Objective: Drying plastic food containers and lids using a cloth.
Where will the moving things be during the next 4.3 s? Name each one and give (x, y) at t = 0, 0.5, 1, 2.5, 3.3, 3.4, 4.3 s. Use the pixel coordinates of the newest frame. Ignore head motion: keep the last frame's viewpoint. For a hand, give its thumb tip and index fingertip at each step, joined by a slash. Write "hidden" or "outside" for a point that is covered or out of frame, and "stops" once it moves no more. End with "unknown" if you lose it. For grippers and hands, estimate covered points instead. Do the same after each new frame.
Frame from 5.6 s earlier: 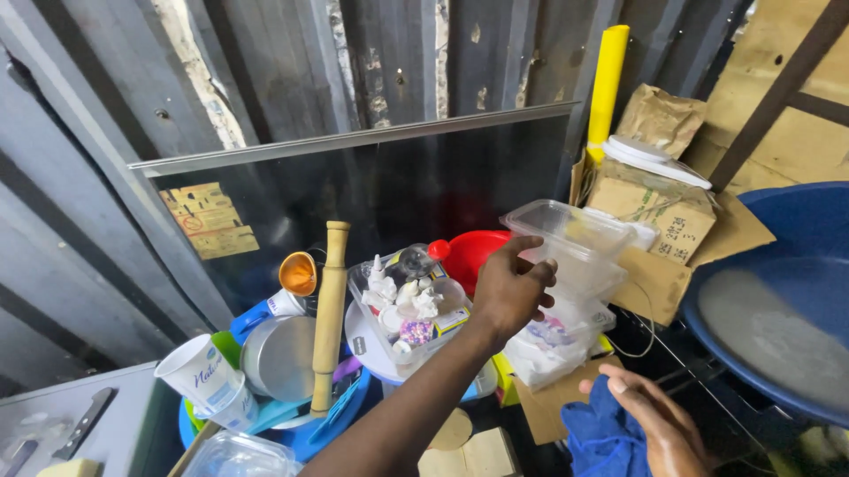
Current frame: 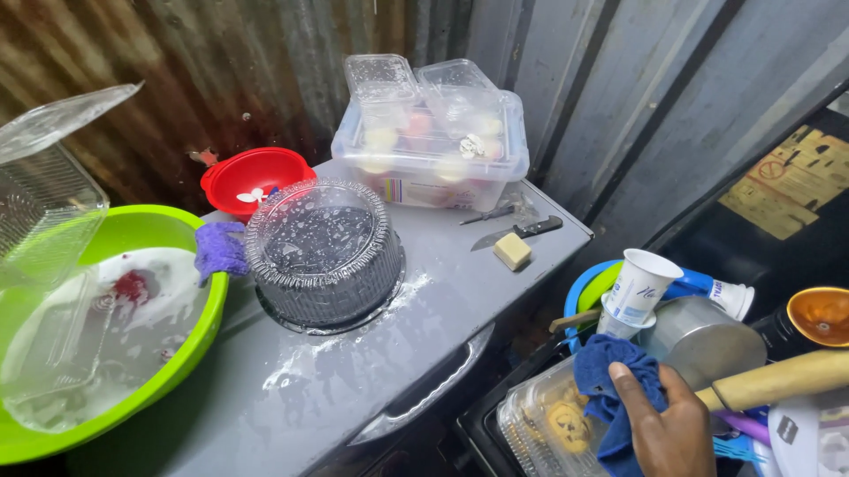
blue cloth: (616, 391) (610, 385) (614, 380) (622, 388) (696, 428) (707, 435) (726, 439)
clear hinged plastic clamshell container: hidden hidden (31, 200) (289, 213) stops
right hand: (619, 356)/(621, 381) (613, 351)/(617, 369) (616, 365)/(619, 380) (629, 354)/(629, 365) (718, 406)/(708, 391) (731, 413)/(719, 396) (769, 422)/(745, 400)

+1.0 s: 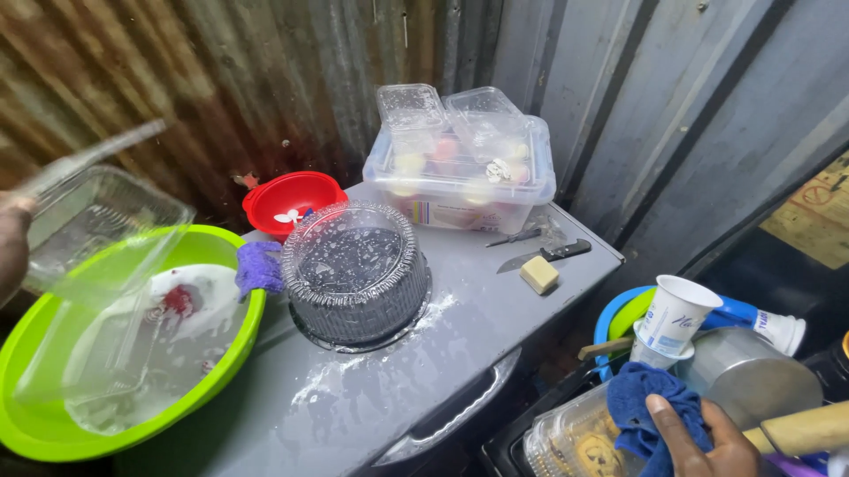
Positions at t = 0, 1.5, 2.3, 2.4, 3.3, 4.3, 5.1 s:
blue cloth: (650, 411) (659, 419) (742, 467) (755, 476) outside (406, 318) (412, 267)
clear hinged plastic clamshell container: (100, 219) (324, 233) (324, 233) (324, 233) (324, 233) (325, 231) (340, 231)
left hand: (23, 195)/(33, 207) (427, 388)/(427, 359) (589, 470)/(579, 439) (595, 465)/(581, 435) (526, 446)/(521, 408) (295, 270)/(280, 245) (284, 202)/(291, 199)
right hand: (652, 395)/(655, 411) (666, 384)/(666, 396) (766, 445)/(754, 428) (781, 453)/(768, 434) (824, 465)/(796, 440) (407, 302)/(403, 298) (410, 239)/(418, 245)

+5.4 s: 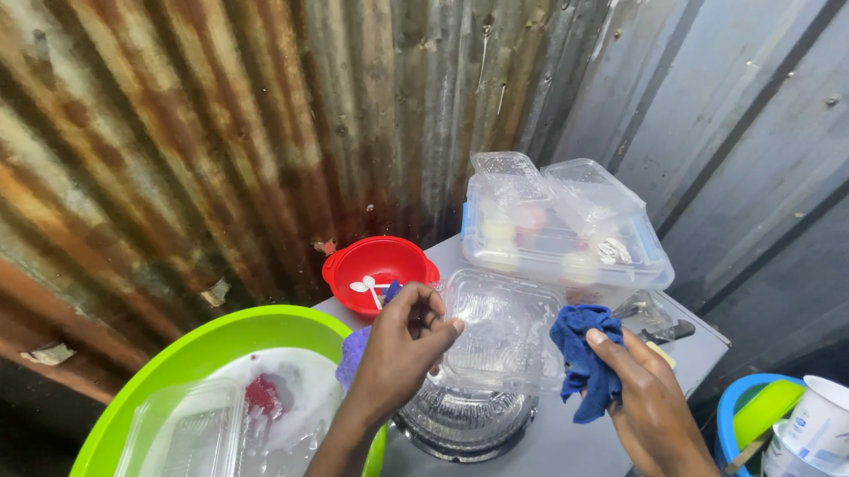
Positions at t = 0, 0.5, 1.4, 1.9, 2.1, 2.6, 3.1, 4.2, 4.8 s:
blue cloth: (586, 352) (636, 371) (702, 469) outside outside outside outside hidden hidden
clear hinged plastic clamshell container: (499, 331) (536, 332) (580, 378) (553, 400) (560, 371) (676, 458) outside outside outside
left hand: (459, 322)/(441, 319) (456, 372)/(505, 343) (545, 426)/(547, 353) (525, 374)/(539, 395) (526, 372)/(538, 368) (661, 455)/(674, 452) outside unknown
right hand: (593, 326)/(579, 315) (678, 332)/(627, 314) (747, 429)/(709, 419) (694, 466)/(650, 451) outside outside unknown

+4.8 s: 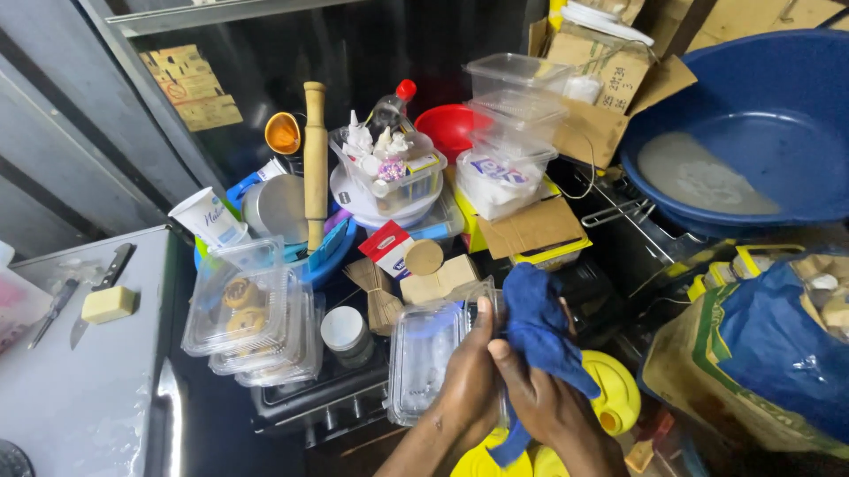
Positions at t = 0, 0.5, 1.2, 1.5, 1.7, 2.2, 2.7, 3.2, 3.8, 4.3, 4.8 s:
blue cloth: (541, 338) (524, 388) (542, 353) (539, 349) (547, 369) (546, 359) (547, 351) (568, 364) (583, 354) (514, 378) (535, 352)
clear hinged plastic clamshell container: (442, 358) (448, 346) (456, 358) (465, 358) (470, 360) (482, 328) (499, 342) (517, 357) (515, 368) (481, 356) (472, 355)
left hand: (485, 300)/(533, 296) (465, 292)/(501, 289) (501, 327)/(535, 335) (498, 323)/(527, 335) (525, 330)/(549, 328) (497, 294)/(505, 274) (512, 325)/(532, 302) (525, 349)/(548, 343) (523, 362)/(546, 346) (514, 354)/(517, 351) (514, 366)/(516, 347)
right hand: (493, 354)/(515, 300) (510, 419)/(524, 420) (510, 362)/(513, 330) (506, 364)/(507, 325) (545, 311)/(531, 318) (516, 409)/(523, 385) (549, 319)/(523, 307) (572, 294)/(549, 305) (602, 290)/(592, 326) (532, 351)/(534, 347) (534, 377)/(527, 350)

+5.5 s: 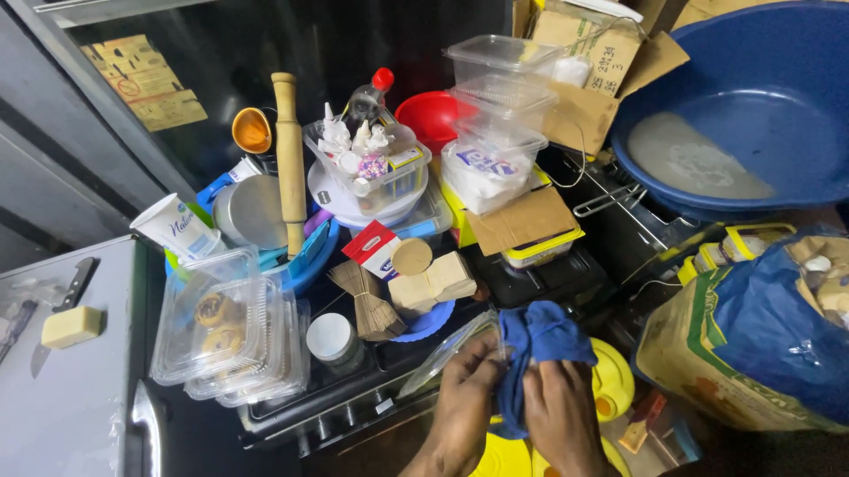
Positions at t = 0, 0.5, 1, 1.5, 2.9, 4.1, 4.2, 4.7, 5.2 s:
blue cloth: (537, 347) (529, 348) (524, 345) (524, 383) (506, 346) (533, 335) (543, 309) (506, 315) (511, 312)
clear hinged plastic clamshell container: (464, 360) (463, 354) (455, 362) (461, 367) (438, 313) (444, 312) (454, 318) (458, 322) (472, 342)
left hand: (502, 357)/(515, 335) (496, 335)/(501, 330) (493, 322)/(514, 329) (479, 325)/(490, 369) (483, 344)/(493, 317) (474, 333)/(467, 298) (494, 353)/(493, 310) (501, 380)/(510, 336) (504, 392)/(530, 349)
right hand: (530, 367)/(532, 355) (518, 345)/(537, 314) (496, 369)/(507, 330) (518, 330)/(514, 324) (490, 376)/(509, 341) (527, 346)/(533, 314) (538, 329)/(548, 294) (489, 378)/(496, 357) (501, 350)/(497, 315)

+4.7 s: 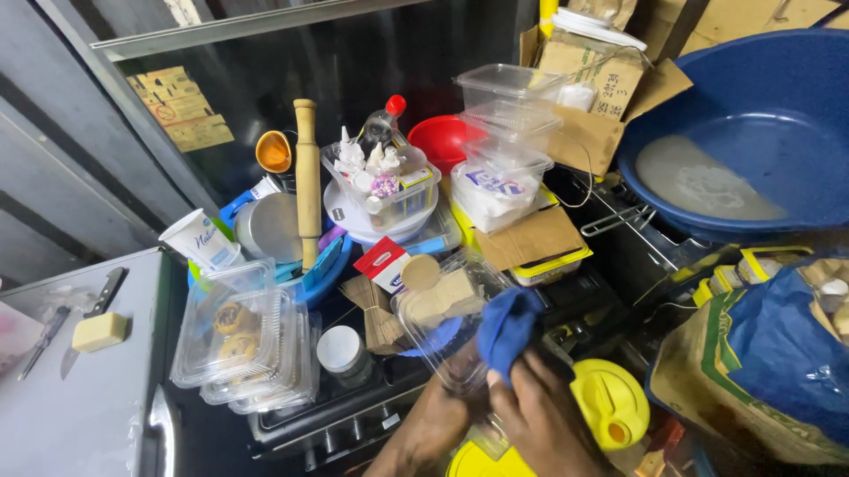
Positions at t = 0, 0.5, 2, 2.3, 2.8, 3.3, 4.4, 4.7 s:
blue cloth: (508, 329) (514, 326) (451, 332) (511, 318) (609, 322) (563, 337) (555, 326) (521, 324)
clear hinged plastic clamshell container: (462, 334) (475, 354) hidden (521, 384) (522, 374) (514, 370) (518, 379) (511, 382)
left hand: (503, 392)/(511, 348) (506, 404)/(531, 362) unknown
right hand: (491, 390)/(498, 370) (503, 362)/(501, 329) (472, 339)/(461, 316) (532, 298)/(524, 274) (610, 293)/(613, 292) (546, 331)/(552, 296) (541, 328)/(533, 312) (515, 334)/(499, 316)

